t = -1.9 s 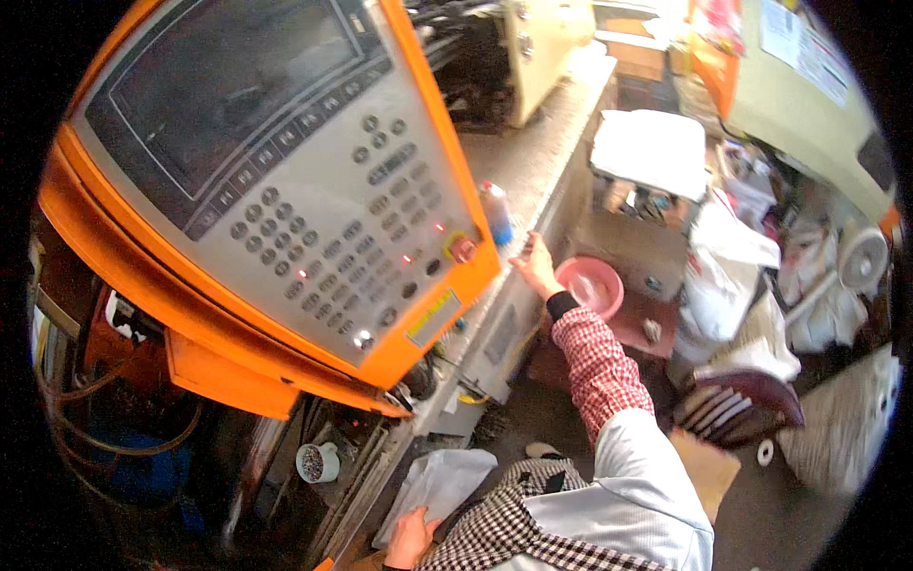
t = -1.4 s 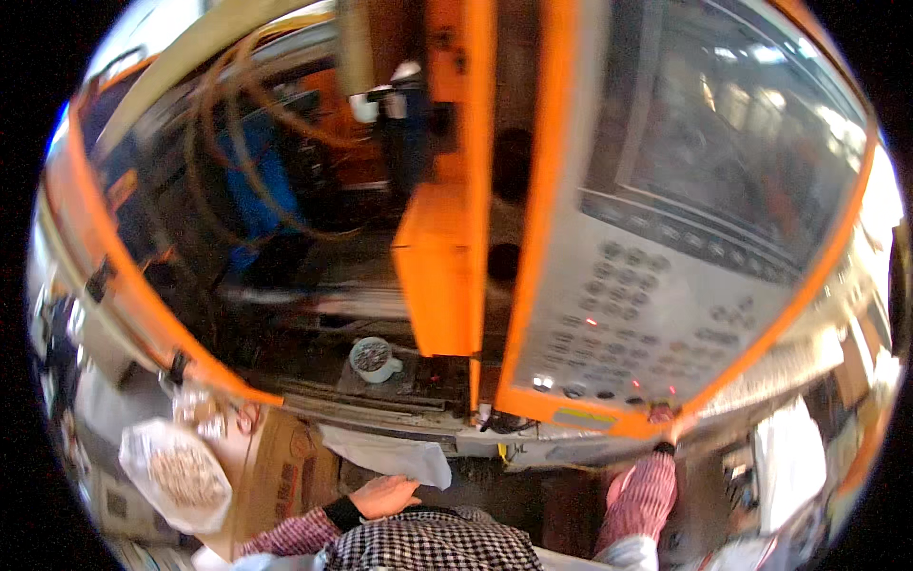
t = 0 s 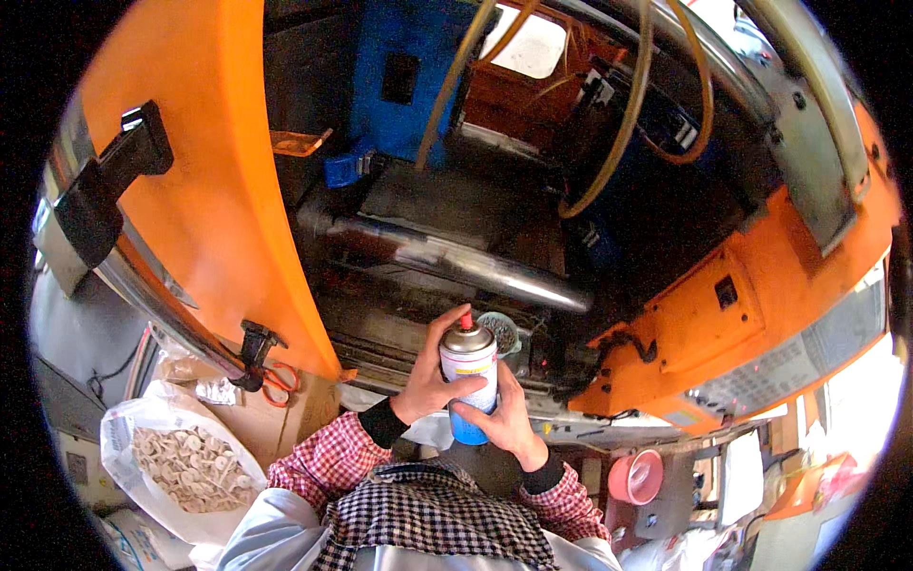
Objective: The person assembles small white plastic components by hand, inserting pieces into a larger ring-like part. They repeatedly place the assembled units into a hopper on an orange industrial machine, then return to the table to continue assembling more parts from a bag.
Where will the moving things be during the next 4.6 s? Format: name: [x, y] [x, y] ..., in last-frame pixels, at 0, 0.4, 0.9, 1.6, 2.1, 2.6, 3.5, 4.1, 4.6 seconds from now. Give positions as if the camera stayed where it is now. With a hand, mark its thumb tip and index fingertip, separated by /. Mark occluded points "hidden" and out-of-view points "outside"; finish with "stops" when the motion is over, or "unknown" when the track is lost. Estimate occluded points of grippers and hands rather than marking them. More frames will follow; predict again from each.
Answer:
blue and white spray can: [469, 383] [531, 227] [566, 169] [561, 155] [552, 173] [539, 190] [565, 142] [486, 341] [613, 473]
left hand: [483, 382]/[464, 309] [540, 194]/[518, 155] [576, 137]/[564, 108] [573, 117]/[561, 94] [566, 135]/[556, 111] [548, 150]/[541, 128] [574, 106]/[564, 84] [539, 360]/[528, 298] [548, 487]/[591, 446]
right hand: [457, 405]/[478, 360] [697, 336]/[724, 320] [695, 328]/[702, 319] [694, 327]/[697, 321] [695, 329]/[698, 324] [695, 325]/[698, 319] [691, 328]/[694, 321] [539, 389]/[592, 351] [622, 471]/[644, 470]

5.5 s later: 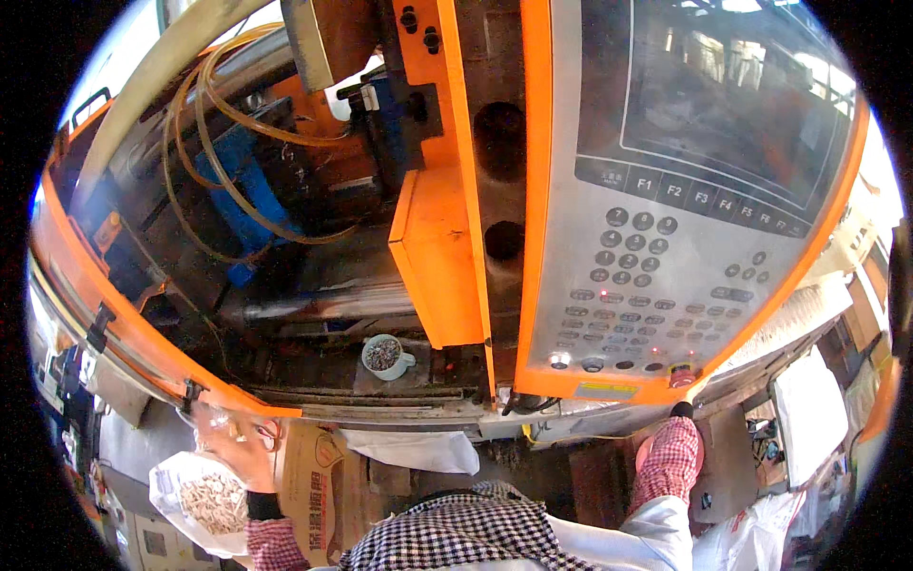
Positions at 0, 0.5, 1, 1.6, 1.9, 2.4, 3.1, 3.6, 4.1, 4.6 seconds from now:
orange sliding machine door with windows and handle: [100, 307] [103, 311] [109, 306] [205, 283] [248, 315] [217, 362] [182, 367] stops
red-handled scissors: [267, 433] [267, 433] [267, 433] [267, 433] [267, 433] [267, 433] [267, 433] [272, 432] [221, 501] [204, 497]
curved white plastic runner: hidden hidden hidden hidden hidden hidden [245, 505] [219, 515] [212, 520] [211, 522]
small white plastic disc: hidden hidden hidden hidden hidden [241, 515] [216, 504] [200, 497] [193, 499] [193, 501]
left hand: [240, 415]/[199, 408] [171, 371]/[182, 385] [215, 393]/[222, 399] [425, 418]/[408, 420] [492, 420]/[467, 400] [431, 458]/[406, 420] [241, 514]/[240, 511] [216, 531]/[220, 532] [208, 535]/[213, 535] [207, 537]/[211, 537]
right hand: [694, 362]/[711, 362] [635, 432]/[640, 430] [450, 454]/[445, 450] [454, 466]/[450, 459] [473, 468]/[469, 458] [388, 497]/[380, 490] [298, 477]/[296, 468] [278, 432]/[289, 431] [239, 503]/[251, 498] [220, 495]/[237, 498]

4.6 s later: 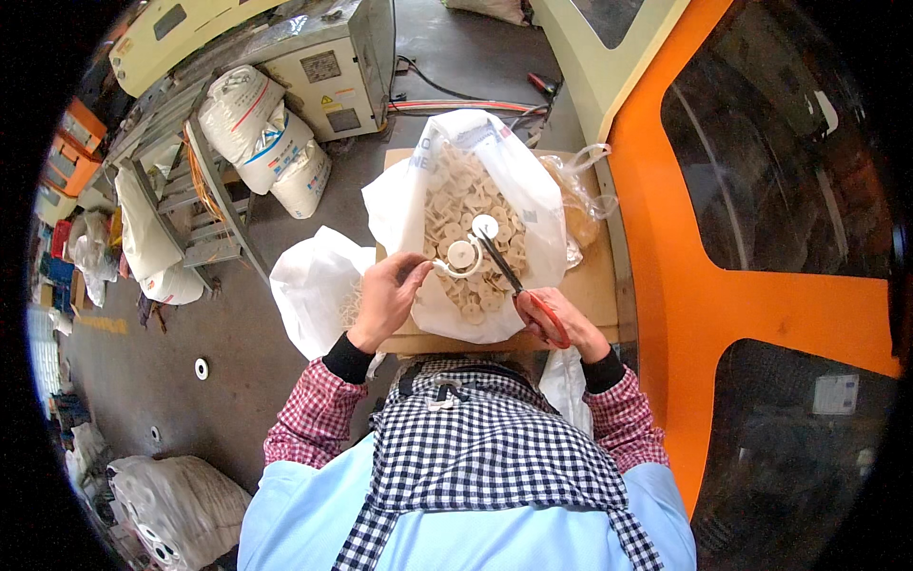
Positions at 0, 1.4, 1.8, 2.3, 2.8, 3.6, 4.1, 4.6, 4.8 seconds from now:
orange sliding machine door with windows and handle: [770, 383] [770, 383] [770, 383] [770, 383] [770, 383] [770, 383] [770, 383] [842, 480] [857, 443]
red-handled scissors: [522, 291] [519, 291] [539, 285] [597, 312] [594, 309] [607, 336] stops
curved white plastic runner: [461, 273] [460, 262] [460, 229] [337, 344] [335, 291] hidden hidden hidden hidden
left hand: [426, 266]/[426, 266] [435, 253]/[432, 252] [418, 237]/[416, 235] [325, 356]/[323, 354] [326, 307]/[312, 306] [560, 412]/[590, 396] outside outside outside
right hand: [523, 297]/[522, 316] [513, 295]/[531, 314] [535, 283]/[546, 284] [596, 305]/[610, 315] [606, 304]/[622, 305] [543, 367]/[550, 355] [581, 504]/[594, 499] unknown

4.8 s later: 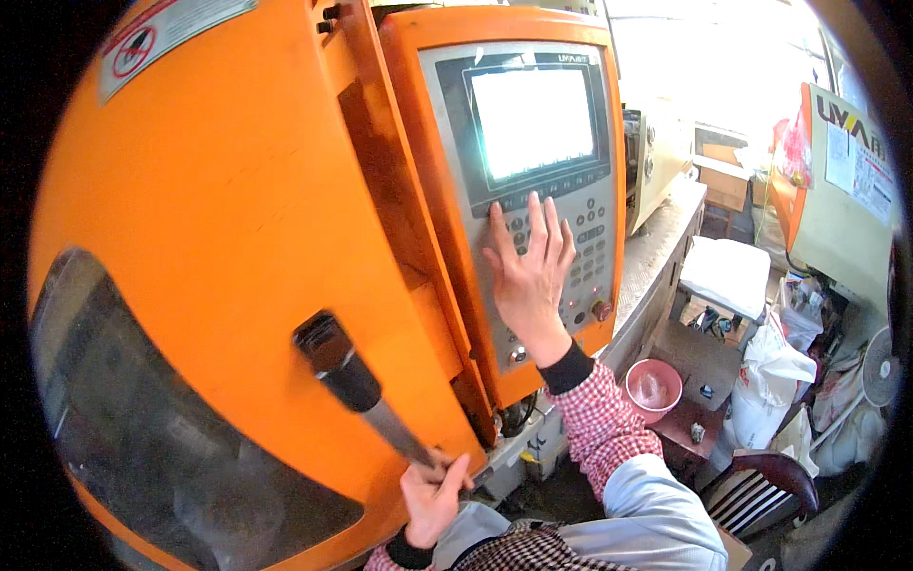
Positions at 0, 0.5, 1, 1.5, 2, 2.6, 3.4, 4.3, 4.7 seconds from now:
orange sliding machine door with windows and handle: [193, 371] [131, 387] [121, 476] [129, 513] [146, 538] [125, 522] stops
left hand: [461, 459]/[455, 474] [356, 516]/[355, 518] [277, 549]/[276, 550] [243, 564]/[241, 565] outside [368, 499]/[367, 496] [355, 491]/[369, 482] [374, 484]/[380, 478] [373, 533]/[380, 529]
right hand: [494, 252]/[499, 208] [443, 449]/[443, 443] outside/[405, 569] outside [403, 456]/[397, 453] [385, 462]/[378, 458] [396, 461]/[388, 461] [376, 470]/[371, 466] [381, 526]/[374, 522]

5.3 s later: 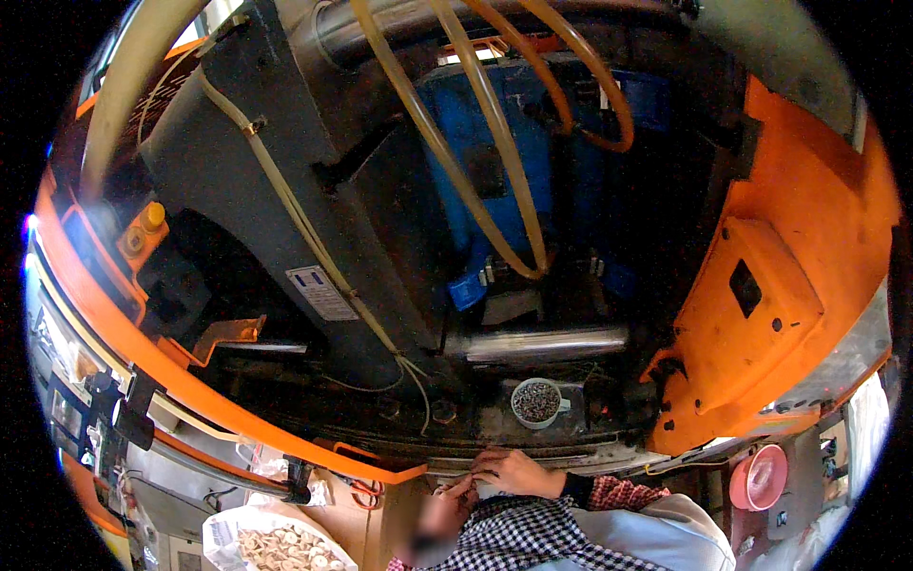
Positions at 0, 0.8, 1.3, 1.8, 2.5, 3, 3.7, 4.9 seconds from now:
white molded runner with attached discs: hidden hidden [449, 156] [423, 162] [433, 180] outside hidden hidden
left hand: [466, 483]/[473, 480] [474, 488]/[475, 483] [466, 492]/[467, 481] [446, 511]/[447, 500] [434, 506]/[442, 507] [414, 564]/[419, 563] [450, 467]/[452, 473] [433, 433]/[448, 435]
right hand: [479, 478]/[476, 470] [481, 467]/[476, 456] [470, 272]/[464, 267] [447, 159]/[441, 162] [479, 169]/[482, 168] [342, 544]/[332, 536] [458, 455]/[454, 449] [437, 202]/[435, 195]

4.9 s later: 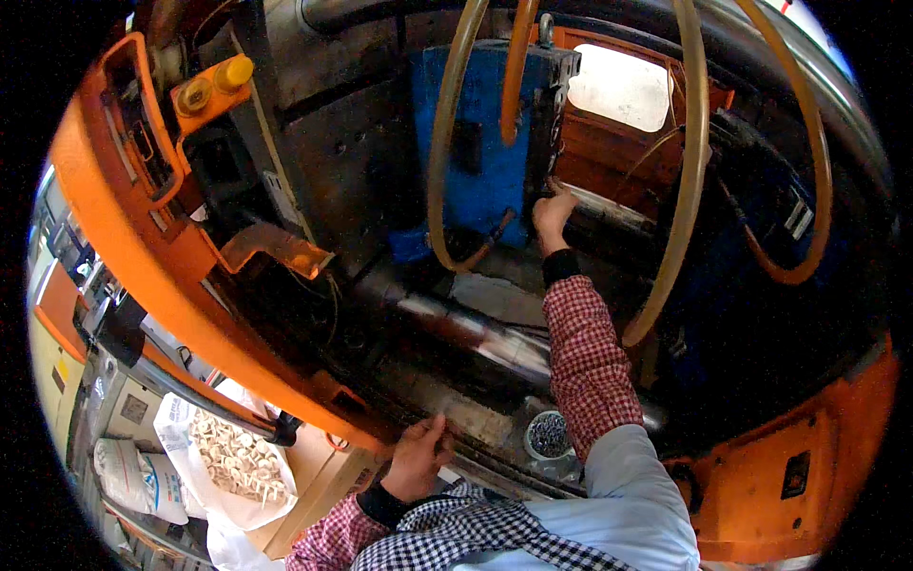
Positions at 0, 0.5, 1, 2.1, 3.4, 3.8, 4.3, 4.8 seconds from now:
left hand: [443, 421]/[455, 428] [462, 370]/[473, 387] [457, 371]/[474, 388] [440, 402]/[450, 414] [457, 404]/[473, 397] [435, 408]/[451, 402] [452, 417]/[462, 408] [459, 388]/[477, 395]
right hand: [549, 189]/[549, 182] [473, 385]/[474, 371] [537, 287]/[536, 282] [556, 164]/[565, 146] [568, 185]/[573, 183] [561, 137]/[575, 128] [565, 165]/[587, 134] [472, 408]/[474, 393]

